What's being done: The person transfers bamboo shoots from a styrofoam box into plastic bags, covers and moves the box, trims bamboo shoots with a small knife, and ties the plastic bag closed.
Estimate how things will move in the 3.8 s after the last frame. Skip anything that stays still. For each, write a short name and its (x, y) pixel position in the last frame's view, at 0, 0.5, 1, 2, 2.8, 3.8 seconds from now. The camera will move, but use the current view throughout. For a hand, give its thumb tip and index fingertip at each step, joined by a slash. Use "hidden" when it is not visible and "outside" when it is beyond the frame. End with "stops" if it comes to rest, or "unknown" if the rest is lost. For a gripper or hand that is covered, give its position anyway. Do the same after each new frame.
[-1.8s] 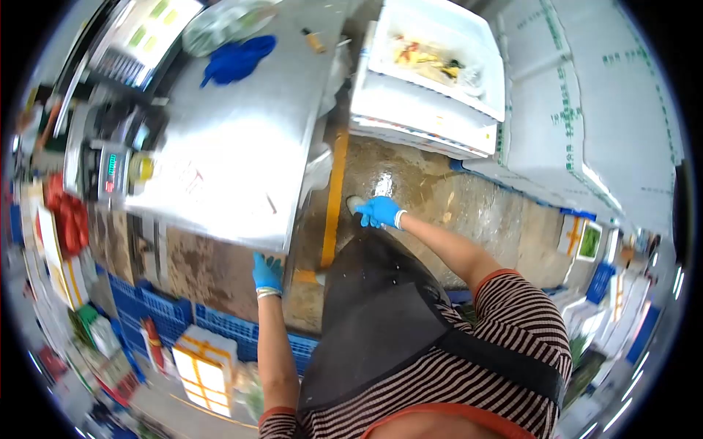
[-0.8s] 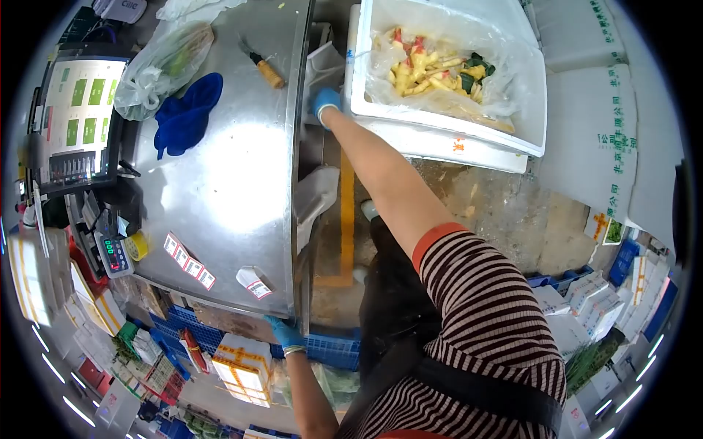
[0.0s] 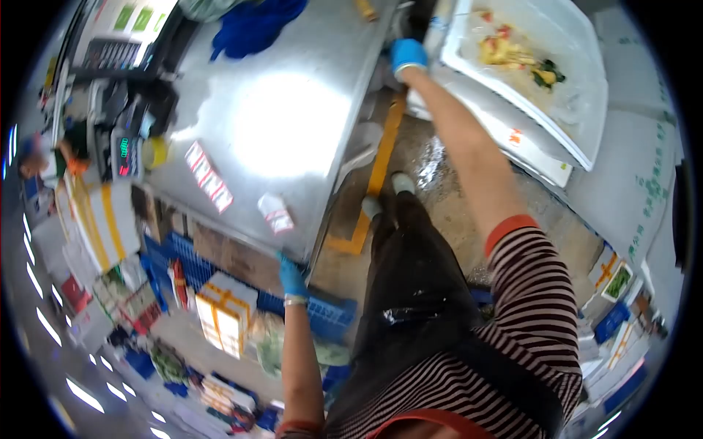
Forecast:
translucent plastic bag: hidden (403, 213) (369, 238) (419, 135) (295, 46) (316, 72)
red-tipped branching shoot: hidden hidden hidden (539, 30) (589, 16) hidden
left hand: (277, 251)/(294, 251) (352, 281)/(362, 274) (379, 301)/(375, 284) (356, 148)/(360, 142) (270, 70)/(259, 67) (554, 50)/(542, 16)
right hand: (393, 51)/(395, 53) (394, 282)/(405, 275) (377, 290)/(375, 270) (555, 51)/(537, 46) (603, 31)/(601, 35) (542, 59)/(542, 52)

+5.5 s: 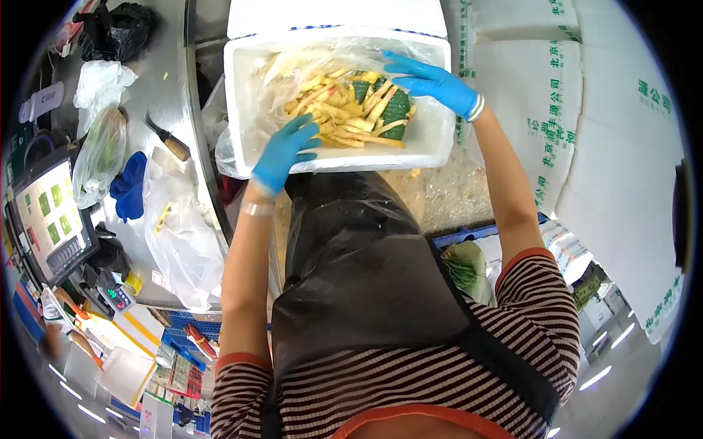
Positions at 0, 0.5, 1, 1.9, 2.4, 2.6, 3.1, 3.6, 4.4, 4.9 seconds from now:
translucent plastic bag: (181, 236) (181, 236) (181, 236) (181, 236) (181, 236) (181, 236) (181, 236) (181, 236) (182, 238) (167, 237)
small bunch of yellow shoots: hidden hidden hidden hidden hidden (330, 120) (333, 119) (322, 119) (190, 216) (168, 217)
left hand: (307, 130)/(304, 116) (198, 74)/(214, 62) (247, 162)/(265, 149) (266, 195)/(278, 184) (286, 193)/(295, 182) (284, 197)/(291, 185) (269, 204)/(276, 191) (203, 268)/(186, 255) (184, 300)/(169, 295) (154, 305)/(151, 297)
right hand: (406, 88)/(391, 58) (444, 19)/(432, 19) (330, 113)/(335, 94) (334, 95)/(337, 81) (360, 144)/(341, 98) (357, 134)/(339, 96) (368, 122)/(377, 122) (347, 129)/(356, 113) (186, 230)/(195, 228) (176, 238)/(170, 236)

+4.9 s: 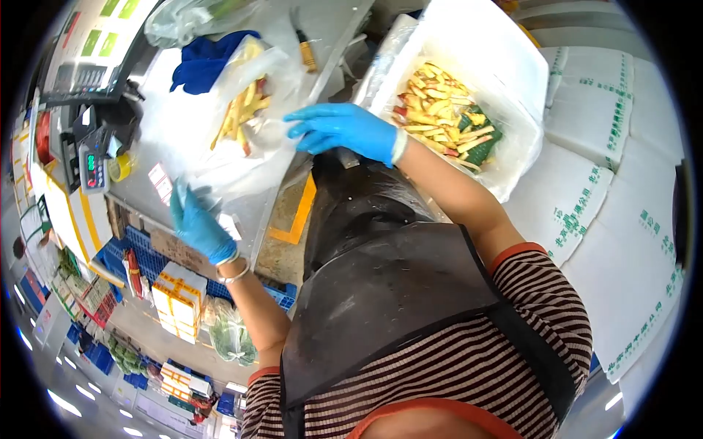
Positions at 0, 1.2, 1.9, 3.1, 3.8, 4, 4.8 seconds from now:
translucent plastic bag: (242, 126) (257, 129) (257, 129) (257, 129) (242, 125) (234, 135) (248, 125)
large bunch of red-tipped shoots: (431, 110) (437, 119) (503, 116) (443, 119) (237, 106) (238, 120) (238, 120)
left hand: (186, 188)/(183, 177) (414, 134)/(417, 118) (428, 140)/(429, 126) (450, 138)/(444, 121) (225, 215)/(229, 207) (198, 222)/(200, 215) (407, 140)/(413, 116)
right hand: (312, 123)/(291, 120) (453, 122)/(452, 126) (502, 135)/(521, 118) (468, 131)/(457, 114) (211, 127)/(222, 106) (328, 136)/(313, 118) (479, 146)/(481, 133)

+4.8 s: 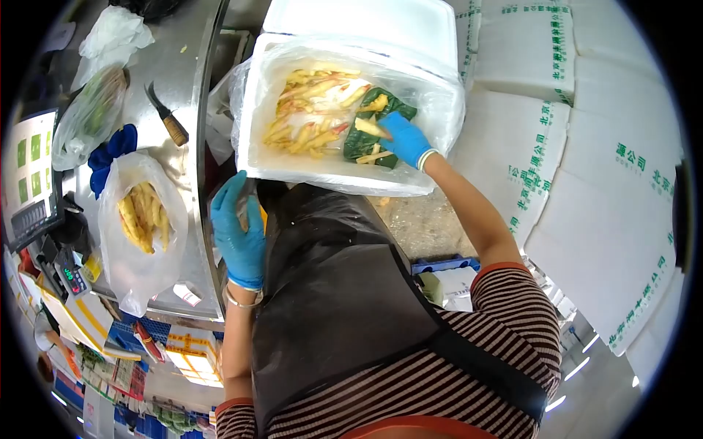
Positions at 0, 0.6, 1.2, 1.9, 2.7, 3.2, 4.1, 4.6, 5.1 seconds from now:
handful of long pale shoots: hidden hidden hidden hidden (378, 130) (252, 149) (296, 181) (281, 183) (288, 179)
left hand: (251, 200)/(241, 177) (268, 196)/(263, 177) (277, 108)/(246, 73) (230, 77)/(235, 67) (323, 179)/(313, 158) (259, 129)/(264, 106) (299, 164)/(299, 150) (272, 158)/(287, 140) (280, 157)/(296, 138)
right hand: (383, 138)/(382, 121) (302, 67)/(298, 59) (351, 121)/(345, 101) (328, 110)/(324, 94) (368, 138)/(361, 134) (315, 107)/(308, 87) (313, 174)/(311, 159) (325, 122)/(341, 115) (332, 93)/(335, 79)

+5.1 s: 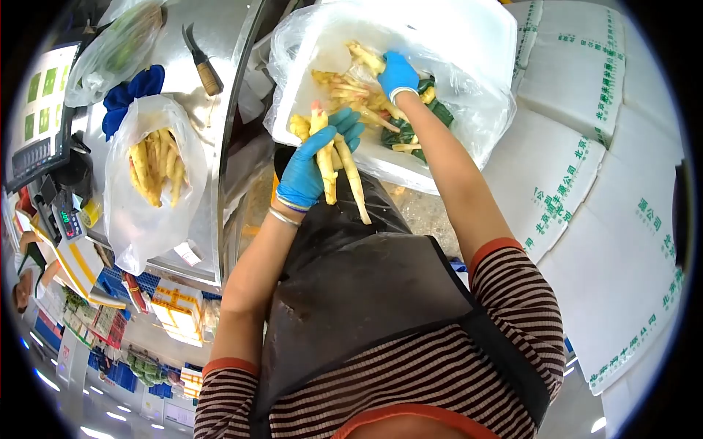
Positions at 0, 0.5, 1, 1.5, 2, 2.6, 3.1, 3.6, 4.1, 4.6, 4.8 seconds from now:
translucent plastic bag: (155, 180) (155, 180) (155, 180) (155, 180) (155, 180) (135, 191) (147, 190) stops
handful of long pale shoots: (331, 154) (329, 159) (330, 155) (333, 155) (182, 210) (143, 186) (149, 185) stops
slender yellow shoot cluster: (368, 59) (355, 57) (416, 93) (375, 143) (170, 207) (144, 170) hidden hidden hidden hidden hidden
left hand: (331, 129)/(348, 112) (328, 135)/(347, 115) (318, 129)/(342, 112) (319, 133)/(335, 115) (132, 226)/(142, 196) (130, 252)/(117, 254) (114, 261)/(116, 239) (241, 178)/(247, 152) (284, 170)/(288, 149) (279, 173)/(283, 151) (201, 228)/(187, 208)
right hand: (383, 73)/(388, 61) (371, 66)/(370, 54) (411, 107)/(412, 101) (373, 150)/(364, 129) (166, 205)/(174, 206) (121, 174)/(128, 157) (330, 117)/(325, 98) (389, 104)/(385, 90) (385, 99)/(386, 84) (358, 116)/(358, 107) (374, 116)/(373, 106)

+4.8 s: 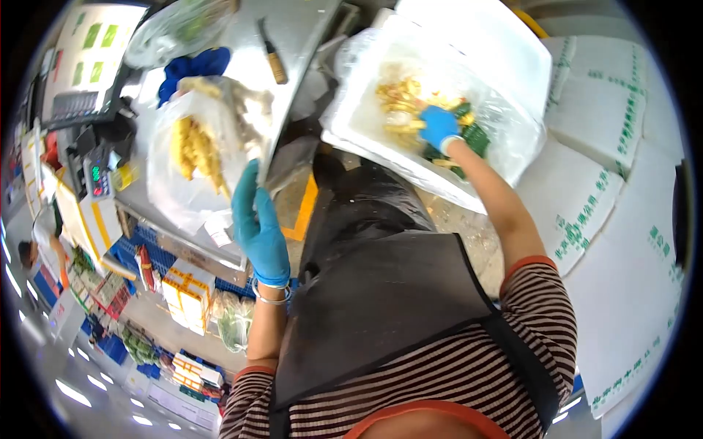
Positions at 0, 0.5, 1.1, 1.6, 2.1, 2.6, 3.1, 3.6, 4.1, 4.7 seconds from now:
translucent plastic bag: (196, 159) (204, 156) (192, 172) (207, 153) (214, 153) (214, 153) (214, 153) (214, 153) (210, 148) (217, 151)
clear plastic box liner: (434, 112) (434, 112) (434, 112) (434, 112) (434, 112) (446, 124) (438, 121) (446, 125) stops
handful of long pale shoots: (199, 151) (199, 151) (181, 168) (197, 159) (210, 164) (210, 164) (210, 164) (210, 164) hidden hidden
short yellow shoot pieces: (417, 115) (423, 105) (186, 125) hidden hidden hidden hidden hidden hidden hidden
knobby pink-tipped shoot: hidden hidden hidden hidden hidden (455, 105) (452, 93) (291, 172) (196, 163) (214, 166)
left hand: (262, 192)/(252, 171) (207, 215)/(212, 210) (166, 249)/(174, 235) (162, 247)/(171, 236) (357, 128)/(325, 84) (369, 71)/(362, 71) (356, 94)/(344, 72) (313, 167)/(314, 137) (186, 177)/(173, 160) (418, 145)/(420, 121)
right hand: (421, 129)/(420, 120) (422, 113)/(428, 100) (180, 139)/(181, 120) (219, 73)/(239, 83) (388, 102)/(383, 89) (463, 120)/(458, 112) (465, 106)/(464, 94) (332, 205)/(325, 172) (446, 106)/(449, 109) (428, 98)/(434, 97)

